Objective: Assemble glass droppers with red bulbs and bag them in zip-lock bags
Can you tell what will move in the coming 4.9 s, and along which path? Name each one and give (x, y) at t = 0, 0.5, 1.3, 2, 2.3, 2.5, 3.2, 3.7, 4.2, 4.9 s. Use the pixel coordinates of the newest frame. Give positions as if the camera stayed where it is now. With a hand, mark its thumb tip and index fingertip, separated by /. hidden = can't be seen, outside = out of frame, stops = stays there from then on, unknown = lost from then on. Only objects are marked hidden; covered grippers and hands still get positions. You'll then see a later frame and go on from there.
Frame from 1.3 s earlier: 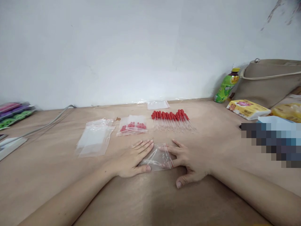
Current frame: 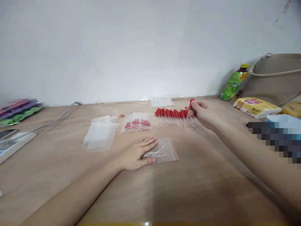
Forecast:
glass dropper with red bulb: (189, 112) (181, 140) (162, 157) (162, 157) (163, 158) (165, 160) stops
glass dropper with red bulb: hidden hidden hidden hidden hidden hidden hidden (190, 113) (196, 122) (173, 152)
right hand: (189, 102)/(191, 108) (185, 133)/(190, 132) (175, 156)/(174, 157) (176, 162)/(173, 156) (178, 158)/(173, 159) (180, 155)/(175, 160) (190, 122)/(190, 122) (184, 108)/(186, 107) (198, 106)/(201, 108) (182, 154)/(183, 152)

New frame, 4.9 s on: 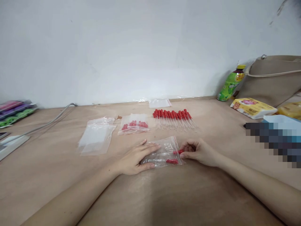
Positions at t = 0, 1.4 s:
glass dropper with red bulb: (171, 154) (162, 159)
right hand: (180, 156)/(181, 154) (193, 103)/(195, 104)

